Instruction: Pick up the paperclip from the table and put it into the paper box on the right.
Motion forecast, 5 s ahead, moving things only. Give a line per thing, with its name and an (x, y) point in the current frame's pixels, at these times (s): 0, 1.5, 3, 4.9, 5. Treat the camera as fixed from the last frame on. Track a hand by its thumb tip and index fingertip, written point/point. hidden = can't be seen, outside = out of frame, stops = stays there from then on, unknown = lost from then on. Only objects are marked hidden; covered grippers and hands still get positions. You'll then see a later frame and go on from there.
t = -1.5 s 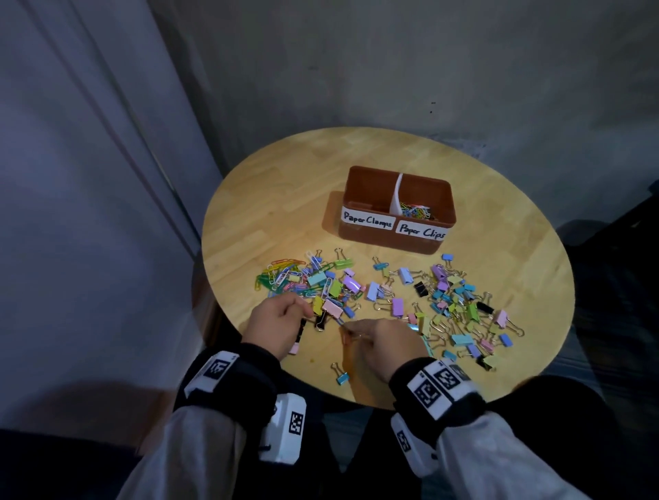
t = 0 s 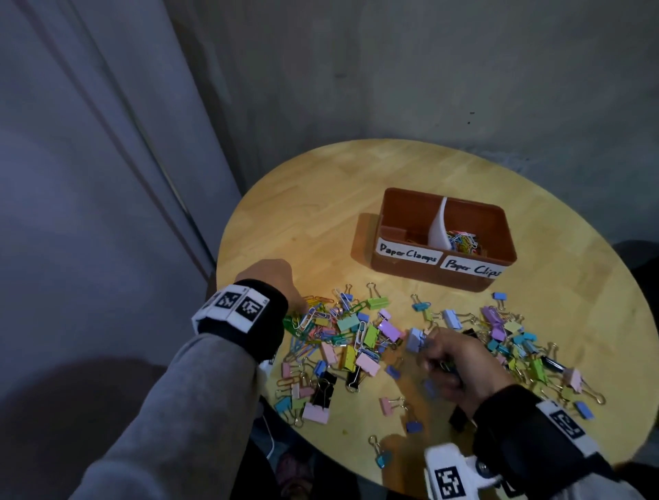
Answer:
bunch of mixed-color paperclips: (432, 350) (513, 250) hidden hidden hidden
tangle of yellow, green and white paperclips: (305, 313) (440, 248) hidden hidden hidden
left hand: (310, 307)/(283, 303) (441, 229)/(445, 243) (395, 222)/(399, 234) unknown
right hand: (429, 357)/(438, 354) (502, 234)/(502, 240) (447, 249)/(449, 260) unknown

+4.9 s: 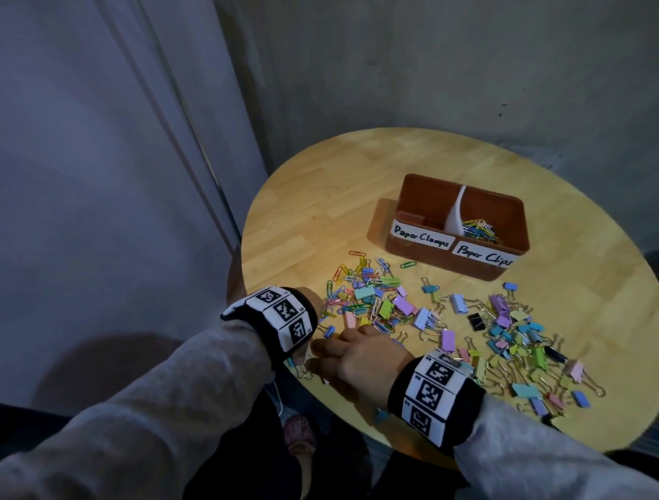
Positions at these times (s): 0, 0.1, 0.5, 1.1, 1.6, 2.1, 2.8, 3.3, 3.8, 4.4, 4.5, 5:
bunch of pink, green and blue paperclips: hidden hidden hidden hidden hidden hidden hidden hidden (362, 272) (389, 275) (391, 275) hidden

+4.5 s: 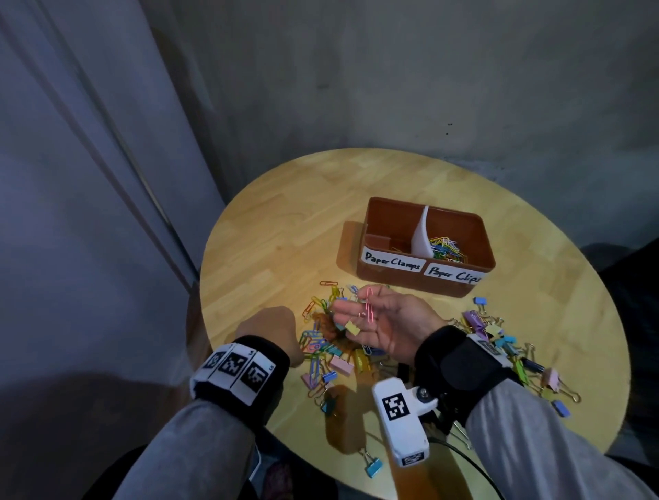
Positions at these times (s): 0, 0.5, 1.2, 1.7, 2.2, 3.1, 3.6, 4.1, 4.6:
bunch of pink, green and blue paperclips: (369, 308) hidden hidden (375, 308) (381, 321) (339, 311) (320, 307) (442, 255) (470, 230)
left hand: (294, 355)/(282, 348) (291, 302)/(286, 326) (283, 298)/(287, 311) (302, 361)/(280, 350) (300, 345)/(286, 341) (286, 347)/(280, 333) (296, 356)/(295, 325) (309, 349)/(308, 346) (308, 339)/(305, 339)
right hand: (366, 297)/(359, 294) (367, 298)/(358, 301) (330, 334)/(319, 333) (348, 316)/(361, 327) (373, 310)/(367, 319) (318, 313)/(314, 308) (321, 311)/(322, 310) (430, 244)/(434, 248) (462, 235)/(461, 240)

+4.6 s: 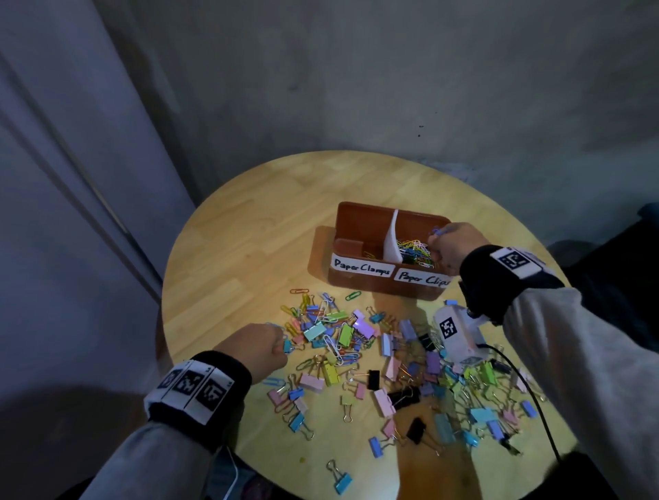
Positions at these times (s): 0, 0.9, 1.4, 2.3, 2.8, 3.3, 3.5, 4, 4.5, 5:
mint binder clip: (314, 331) (314, 331) (314, 331) (314, 331) (314, 331) (314, 331) (314, 331) (314, 331) (309, 345) (369, 314)
left hand: (277, 351)/(272, 352) (297, 305)/(308, 314) (414, 254)/(425, 257) (342, 252)/(356, 256) (255, 341)/(277, 310) (277, 344)/(296, 297) (287, 338)/(301, 312) (276, 327)/(282, 335) (272, 322)/(266, 324) (262, 311)/(270, 327)
right hand: (430, 239)/(429, 244) (459, 292)/(459, 283) (446, 348)/(442, 347) (394, 365)/(390, 370) (354, 311)/(344, 303) (359, 310)/(344, 303) (361, 318)/(351, 318) (360, 300)/(343, 308) (298, 370)/(314, 346) (360, 323)/(367, 325)

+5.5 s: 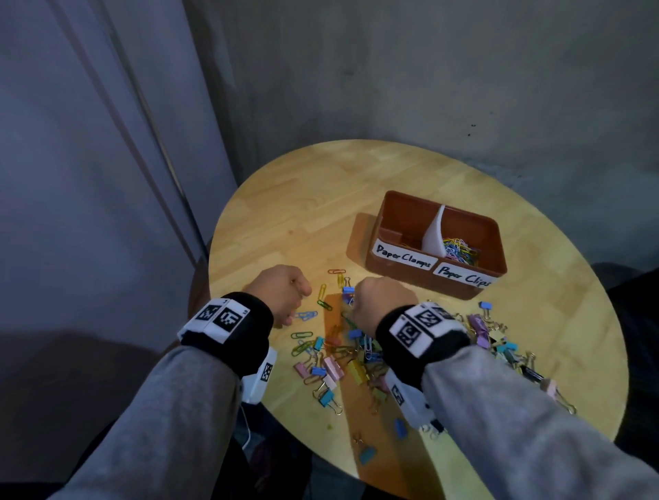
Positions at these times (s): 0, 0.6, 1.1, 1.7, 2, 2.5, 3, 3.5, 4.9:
bunch of green and yellow paperclips: hidden hidden (402, 293) hidden hidden hidden (370, 279) hidden (375, 276)
green paperclip: (302, 335) (302, 335) (302, 335) (302, 335) (302, 335) (302, 335) (302, 335) (303, 318) hidden
left hand: (290, 288)/(306, 298) (309, 308)/(298, 309) (310, 270)/(303, 278) (308, 347)/(293, 326) (307, 336)/(303, 334) (302, 281)/(297, 297) (315, 317)/(300, 306) (298, 315)/(291, 310) (296, 279)/(313, 291)
right hand: (356, 304)/(363, 306) (359, 310)/(362, 305) (393, 276)/(392, 283) (347, 320)/(363, 311) (350, 317)/(355, 308) (379, 287)/(375, 288) (349, 248)/(356, 269) (343, 293)/(353, 283) (369, 267)/(368, 271)

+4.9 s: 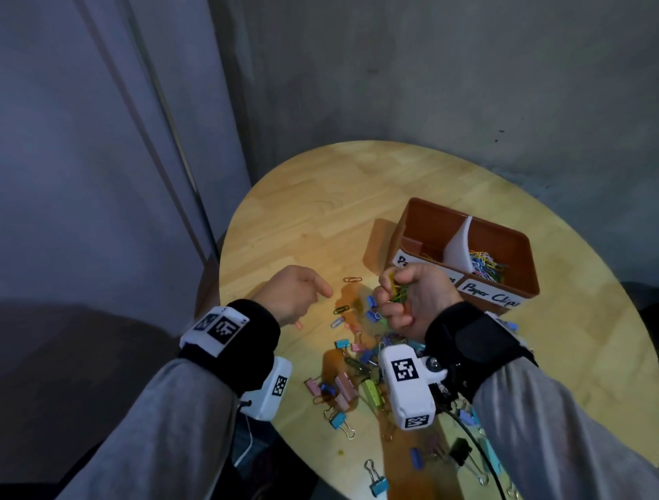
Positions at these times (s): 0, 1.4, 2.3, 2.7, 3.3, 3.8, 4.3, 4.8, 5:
bunch of green and yellow paperclips: (397, 292) hidden hidden (402, 305) hidden hidden hidden (480, 317) (510, 310)
large white paperclip: hidden hidden hidden hidden hidden hidden hidden (463, 302) (495, 293)
light blue paperclip: (338, 322) (338, 322) (338, 322) (338, 322) (338, 322) (324, 326) hidden hidden hidden
small green paperclip: (342, 309) (342, 309) (342, 309) (335, 325) hidden hidden hidden hidden hidden
left hand: (310, 288)/(328, 302) (326, 296)/(318, 296) (334, 320)/(330, 319) (332, 332)/(317, 326) (321, 278)/(309, 303) (322, 326)/(318, 320) (328, 321)/(315, 323) (354, 289)/(359, 291) (369, 291)/(381, 310)
right hand: (391, 281)/(390, 285) (381, 293)/(374, 295) (386, 279)/(380, 286) (387, 290)/(380, 287) (395, 315)/(392, 306) (401, 304)/(384, 304) (403, 316)/(401, 321) (469, 310)/(471, 301) (500, 304)/(499, 291)

